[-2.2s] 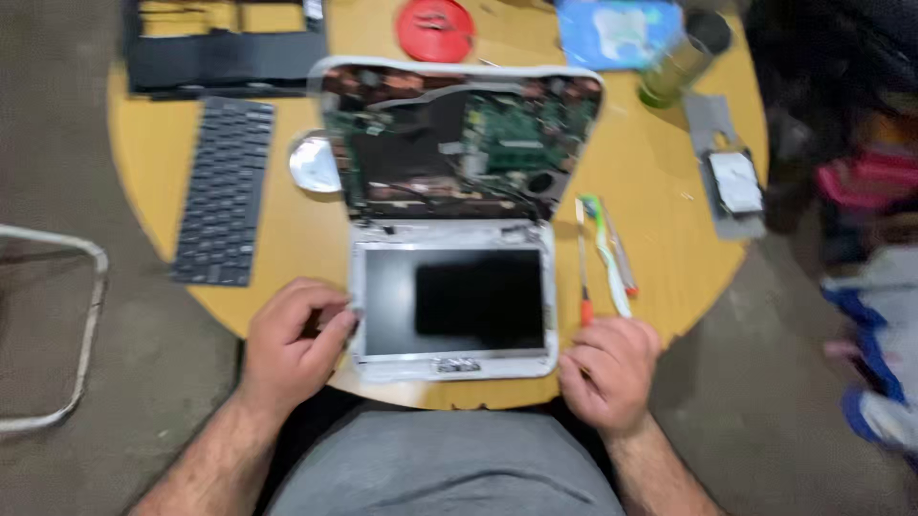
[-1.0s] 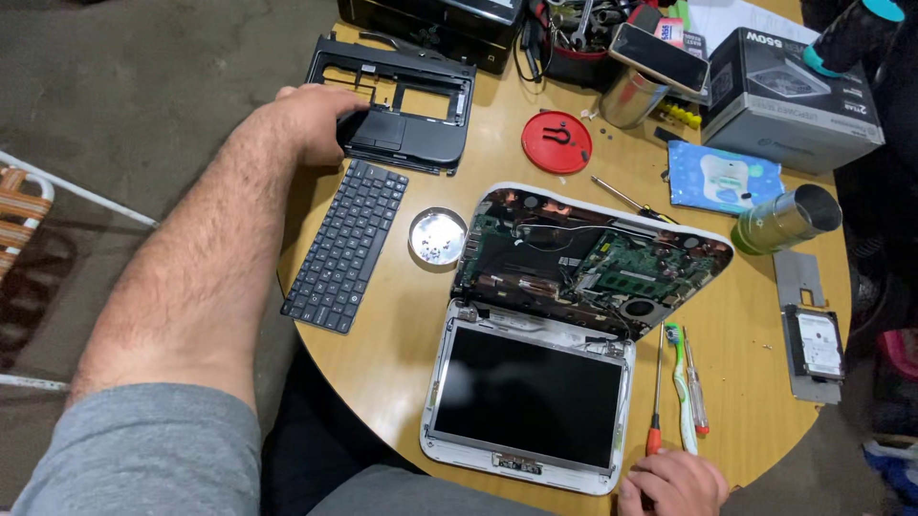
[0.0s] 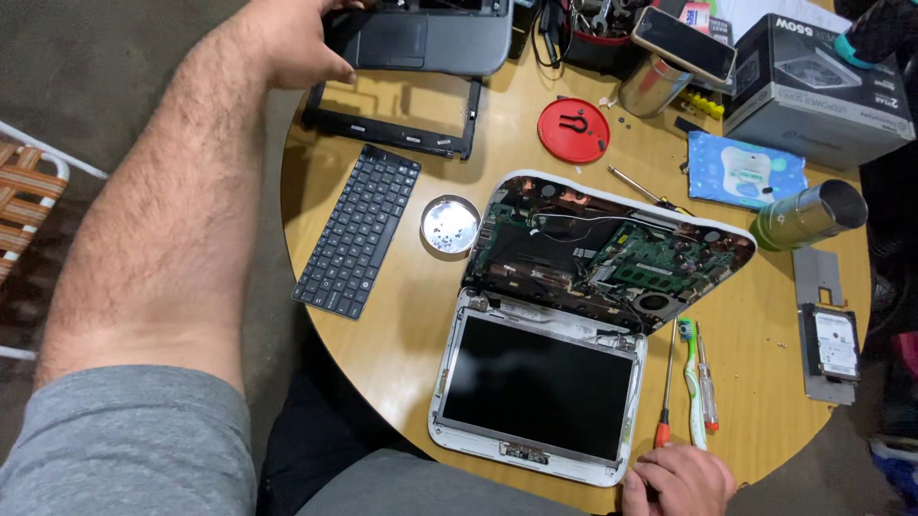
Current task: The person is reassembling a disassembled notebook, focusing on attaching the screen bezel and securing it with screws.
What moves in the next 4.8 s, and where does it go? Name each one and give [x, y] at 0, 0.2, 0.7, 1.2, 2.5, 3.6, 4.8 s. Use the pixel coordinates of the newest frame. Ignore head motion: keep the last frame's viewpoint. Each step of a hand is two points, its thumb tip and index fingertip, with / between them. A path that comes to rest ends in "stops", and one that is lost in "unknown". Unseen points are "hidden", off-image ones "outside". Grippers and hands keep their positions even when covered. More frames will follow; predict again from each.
black screen bezel frame: [392, 109] [392, 109] [392, 109] [392, 109] [387, 93] [326, 1] outside
dark grey palmrest cover with touchpad: [423, 20] [450, 34] [512, 100] [545, 124] [537, 126] stops
left hand: [354, 83]/[362, 12] [367, 99]/[406, 31] [450, 151]/[487, 92] [488, 170]/[522, 121] [304, 99]/[301, 112] outside outside/[448, 465]
right hand: [627, 467]/[633, 465] [624, 466]/[633, 464] [623, 466]/[631, 464] [624, 468]/[632, 470] [625, 468]/[628, 466] [631, 473]/[636, 476] outside

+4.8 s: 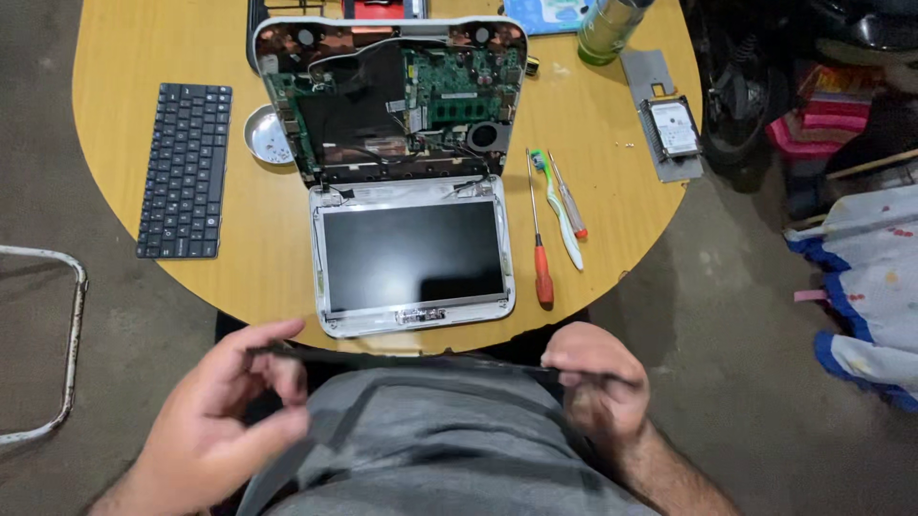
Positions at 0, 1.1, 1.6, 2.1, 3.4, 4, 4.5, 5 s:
black screen bezel frame: [438, 364] [410, 276] [406, 260] [404, 247] [406, 249] stops
left hand: [305, 418]/[298, 328] [326, 288]/[315, 246] [326, 267]/[303, 217] [327, 254]/[298, 208] [336, 257]/[309, 212] [336, 295]/[308, 212] [327, 319]/[322, 254] [328, 309]/[302, 288]
right hand: [569, 372]/[552, 367] [497, 286]/[520, 229] [495, 265]/[514, 214] [487, 250]/[503, 208] [496, 253]/[504, 221] [494, 264]/[503, 221] [499, 288]/[493, 251] [504, 295]/[501, 236]

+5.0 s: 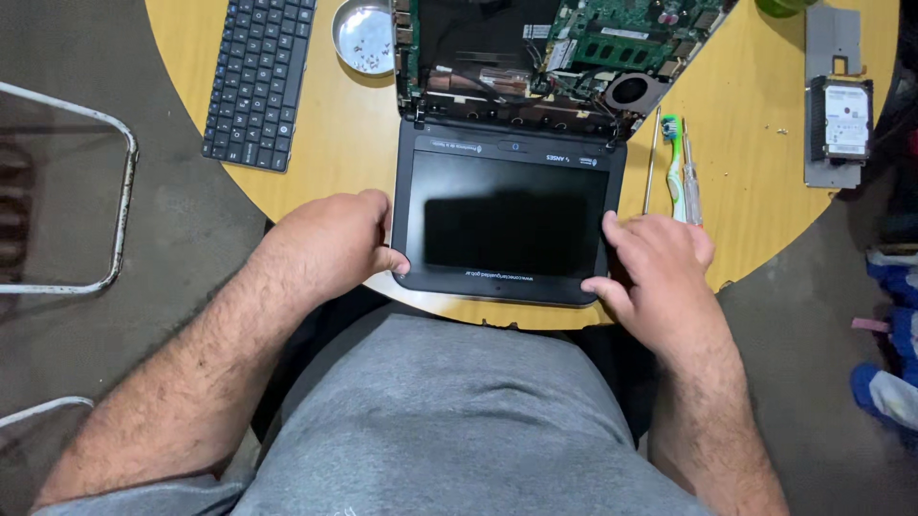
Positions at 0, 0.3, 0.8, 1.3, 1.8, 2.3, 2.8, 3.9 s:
left hand: [405, 266]/[379, 236] [410, 265]/[377, 245] [403, 275]/[400, 259] [402, 277]/[412, 251] [408, 269]/[419, 248] [422, 292]/[428, 317] [439, 294]/[440, 321] [492, 284]/[493, 317]
right hand: [589, 285]/[604, 220] [585, 283]/[601, 221] [596, 290]/[607, 232] [603, 290]/[607, 265] [575, 298]/[573, 298] [576, 302]/[571, 300] [562, 297]/[559, 295] [548, 301]/[544, 305]

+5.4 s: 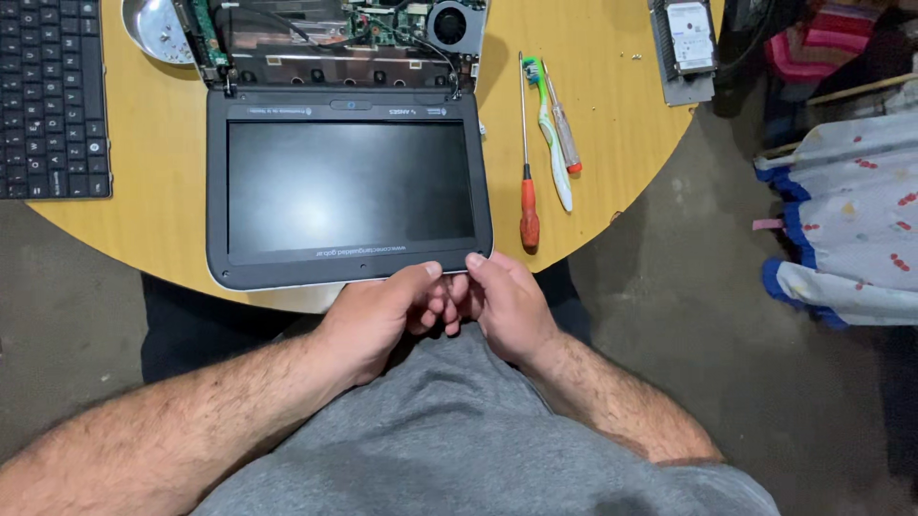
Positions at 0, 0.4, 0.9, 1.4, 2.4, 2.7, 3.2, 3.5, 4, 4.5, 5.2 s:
open white notebook with exposed motherboard: [344, 90] [343, 91] [351, 107] [338, 124] [332, 142] [328, 149] [340, 165] [343, 179] [354, 174] [335, 153] [343, 159]
black screen bezel frame: [350, 188] [350, 189] [364, 206] [368, 221] [351, 237] [350, 248] [355, 276] [360, 290] [365, 279] [362, 258] [364, 257]
left hand: [440, 270]/[448, 294] [436, 272]/[447, 306] [223, 253]/[266, 239] [263, 274]/[279, 268] [219, 189]/[228, 213] [219, 201]/[226, 220] [212, 227]/[225, 230] [208, 214]/[234, 213] [241, 200]/[255, 205] [269, 182]/[252, 151] [257, 197]/[209, 145]
right hand: [468, 254]/[451, 289] [481, 240]/[455, 251] [493, 258]/[478, 277] [500, 242]/[483, 210] [485, 234]/[467, 221] [471, 177]/[452, 156] [482, 173]/[473, 179] [472, 178]/[468, 191] [480, 180]/[474, 178] [420, 154]/[444, 156] [408, 164]/[448, 161]

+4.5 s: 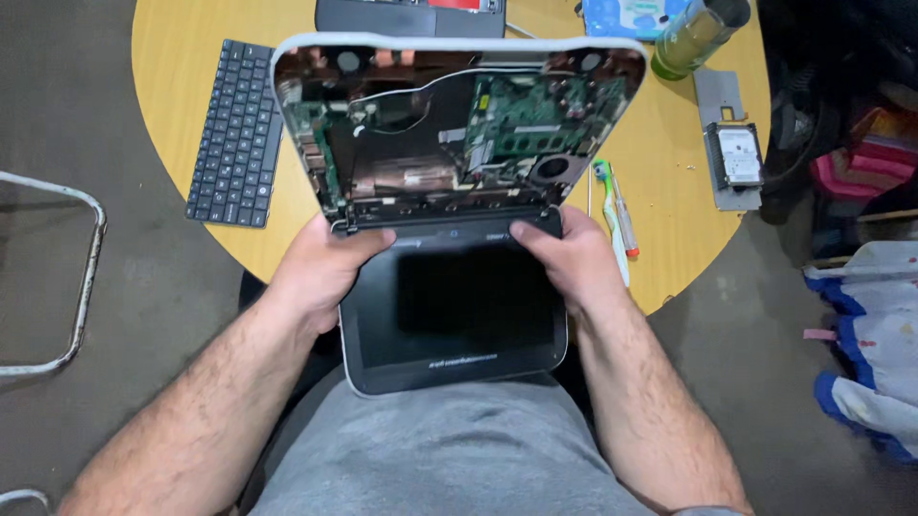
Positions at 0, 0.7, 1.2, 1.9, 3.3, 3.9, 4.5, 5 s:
open white notebook with exposed motherboard: [448, 216] [453, 221] [453, 219] [450, 222] [445, 228] [450, 225] [455, 229] [445, 246]
black screen bezel frame: [453, 301] [454, 301] [458, 301] [455, 299] [448, 308] [454, 304] [461, 310] [449, 335]
left hand: [399, 232]/[389, 207] [389, 241]/[359, 200] [389, 239]/[364, 204] [399, 246]/[381, 209] [401, 254]/[388, 205] [367, 242]/[374, 214] [356, 240]/[373, 213] [333, 261]/[337, 273]
right hand: [511, 225]/[529, 228] [500, 232]/[531, 233] [488, 239]/[527, 239] [522, 234]/[531, 230] [557, 227]/[548, 229] [532, 229]/[539, 233] [563, 237]/[560, 228] [557, 249]/[553, 267]

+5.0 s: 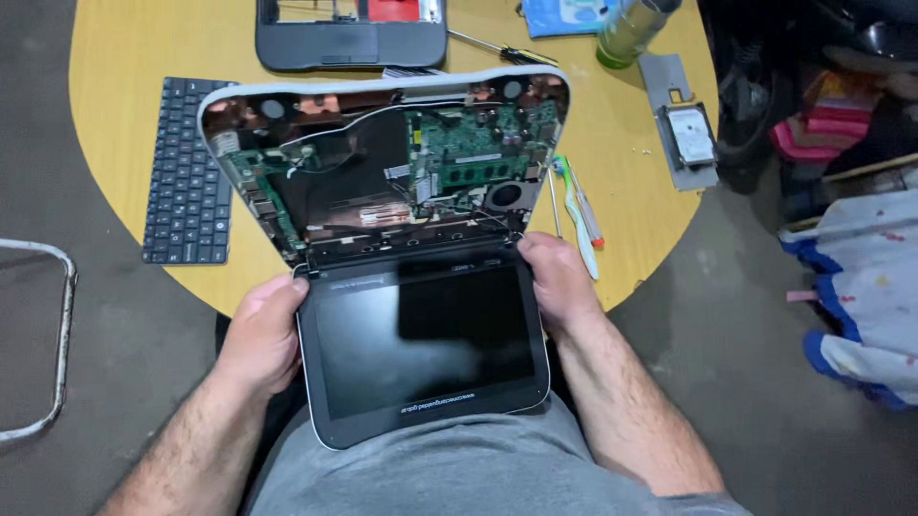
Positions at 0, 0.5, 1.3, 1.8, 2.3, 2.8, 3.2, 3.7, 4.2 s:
open white notebook with exposed motherboard: [410, 255] [401, 254] [408, 260] [412, 257] [409, 259] [404, 254] [408, 253] [399, 251] [400, 230]
black screen bezel frame: [425, 344] [412, 350] [421, 358] [424, 347] [422, 346] [422, 337] [426, 332] [418, 327] [414, 303]
left hand: [300, 284]/[306, 296] [290, 283]/[298, 293] [308, 332]/[340, 297] [315, 323]/[343, 295] [315, 323]/[342, 297] [307, 381]/[323, 378] [326, 404]/[343, 393] [328, 433]/[350, 371] [344, 409]/[340, 341]
right hand: [522, 245]/[520, 263] [515, 286]/[511, 296] [524, 321]/[511, 329] [533, 328]/[541, 357] [530, 332]/[511, 351] [530, 330]/[517, 347] [538, 358]/[531, 375] [534, 372]/[532, 390] [528, 353]/[522, 359]

